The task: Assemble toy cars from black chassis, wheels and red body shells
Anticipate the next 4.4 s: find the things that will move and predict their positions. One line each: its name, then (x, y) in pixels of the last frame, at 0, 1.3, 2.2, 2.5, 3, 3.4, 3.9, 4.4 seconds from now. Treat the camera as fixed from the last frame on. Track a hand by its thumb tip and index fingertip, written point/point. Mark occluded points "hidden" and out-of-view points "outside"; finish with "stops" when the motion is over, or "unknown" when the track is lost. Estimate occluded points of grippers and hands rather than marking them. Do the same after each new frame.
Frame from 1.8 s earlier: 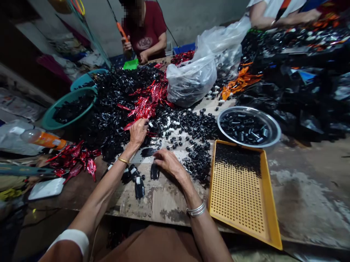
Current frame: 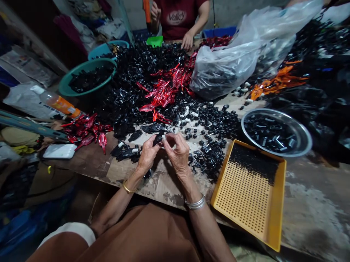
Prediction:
black toy car chassis: (157, 140) (155, 147) (123, 146) (116, 150) stops
black toy car chassis: (136, 135) (136, 135) (136, 135) (130, 131) (134, 145) (148, 152) (150, 149) (151, 151)
small white gearbox: (164, 138) (160, 144) hidden hidden (120, 145) stops
small white gearbox: hidden hidden hidden hidden (183, 132) (159, 157) (158, 159) (161, 155)
left hand: (164, 142)/(164, 137) (159, 151)/(160, 149) (136, 137)/(138, 134) (134, 136)/(134, 127) (138, 147)/(145, 140) (151, 156)/(155, 146) (154, 148)/(154, 143) (158, 153)/(154, 148)
right hand: (165, 139)/(164, 138) (154, 144)/(159, 144) (191, 133)/(189, 131) (182, 128)/(182, 126) (181, 132)/(180, 131) (164, 152)/(163, 155) (165, 154)/(163, 154) (168, 150)/(165, 151)

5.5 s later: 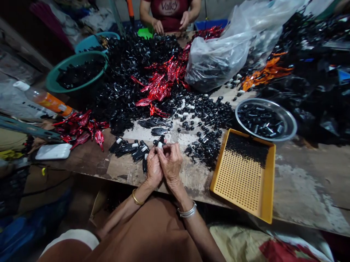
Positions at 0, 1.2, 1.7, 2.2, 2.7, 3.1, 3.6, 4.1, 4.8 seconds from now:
black toy car chassis: (157, 148) (166, 150) (130, 147) (118, 148) hidden hidden hidden hidden hidden
small white gearbox: (160, 145) (171, 146) (138, 144) hidden hidden hidden hidden hidden hidden
small white gearbox: hidden hidden hidden hidden hidden hidden (183, 120) (161, 124) (161, 124)
black wheel axle: (159, 141) (171, 144) (139, 142) hidden hidden hidden hidden hidden hidden
left hand: (164, 147)/(162, 145) (171, 155)/(170, 149) (131, 145)/(133, 141) (121, 145)/(119, 138) (151, 132)/(158, 130) (163, 134)/(161, 135) (162, 138)/(162, 135) (162, 129)/(161, 127) (159, 133)/(162, 129)
right hand: (157, 147)/(162, 149) (170, 146)/(175, 144) (154, 147)/(156, 147) (164, 130)/(163, 130) (164, 127)/(164, 129) (181, 118)/(176, 117) (184, 122)/(181, 118) (164, 125)/(163, 123) (162, 126)/(162, 126)

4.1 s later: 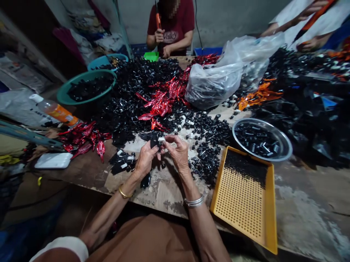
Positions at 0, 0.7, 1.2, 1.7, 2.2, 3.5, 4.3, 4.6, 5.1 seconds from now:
black toy car chassis: (154, 142) (157, 146) (157, 146) (158, 147) (153, 144) (154, 147) (152, 150) (121, 153) (123, 165)
small white gearbox: (161, 139) (161, 139) (161, 141) (164, 140) (158, 142) (157, 142) (154, 146) (123, 151) (128, 166)
left hand: (162, 144)/(161, 142) (159, 147)/(162, 144) (158, 148)/(161, 144) (164, 152)/(163, 150) (165, 147)/(156, 137) (160, 148)/(160, 144) (157, 155)/(158, 155) (123, 156)/(126, 155) (123, 165)/(126, 159)
right hand: (164, 140)/(163, 138) (162, 141)/(162, 141) (160, 141)/(162, 143) (162, 141)/(164, 138) (160, 144)/(160, 142) (158, 143)/(159, 146) (152, 146)/(156, 144) (155, 161)/(157, 157) (164, 167)/(163, 166)

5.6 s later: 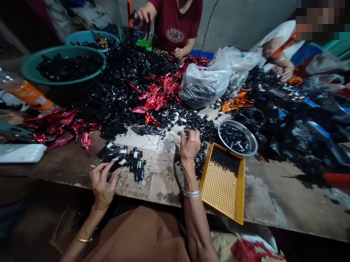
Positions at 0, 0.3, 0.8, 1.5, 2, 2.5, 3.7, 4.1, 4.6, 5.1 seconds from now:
black toy car chassis: (152, 130) (152, 130) (152, 130) (149, 131) (157, 130) (152, 132) (152, 140) stops
small white gearbox: hidden hidden (181, 134) (177, 129) (163, 134) (156, 135) stops
left hand: (118, 171)/(114, 161) (117, 173)/(115, 163) (143, 135)/(147, 131) (158, 131)/(158, 128) (166, 135)/(163, 131) (162, 135)/(156, 129) (157, 142)/(158, 140) (156, 142)/(156, 139) (160, 143)/(158, 142) (155, 144)/(156, 143)
right hand: (184, 133)/(183, 131) (183, 133)/(178, 131) (181, 134)/(179, 132) (187, 129)/(187, 125) (170, 135)/(167, 131) (158, 136)/(156, 132) (157, 136)/(162, 140) (157, 137)/(162, 139) (155, 136)/(160, 139) (154, 136)/(157, 138)

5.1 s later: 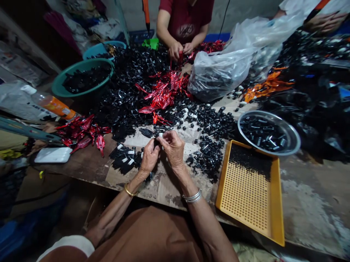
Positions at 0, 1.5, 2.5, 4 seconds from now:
black toy car chassis: (156, 142) (160, 168) stops
small white gearbox: (160, 135) (165, 167) stops
small white gearbox: hidden hidden (200, 124) (158, 137)
left hand: (160, 144)/(161, 143) (159, 168)/(163, 164) (141, 132)/(143, 131) (156, 137)/(154, 133)
right hand: (158, 135)/(161, 137) (192, 130)/(187, 125) (201, 121)/(201, 120) (163, 135)/(159, 134)

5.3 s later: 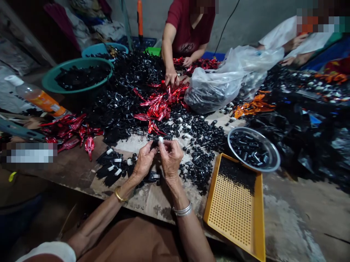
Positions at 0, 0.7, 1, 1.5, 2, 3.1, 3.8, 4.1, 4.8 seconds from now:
black toy car chassis: (155, 145) (159, 147) (154, 146) (118, 149) hidden hidden hidden hidden hidden
black toy car chassis: hidden hidden hidden hidden (168, 128) (164, 138) (151, 151) (146, 148) (155, 133)
right hand: (161, 141)/(161, 144) (161, 142)/(166, 138) (153, 145)/(156, 141) (188, 137)/(187, 136) (196, 138)/(193, 138) (172, 138)/(168, 137) (176, 136)/(178, 136) (184, 134)/(185, 134) (193, 133)/(189, 130)

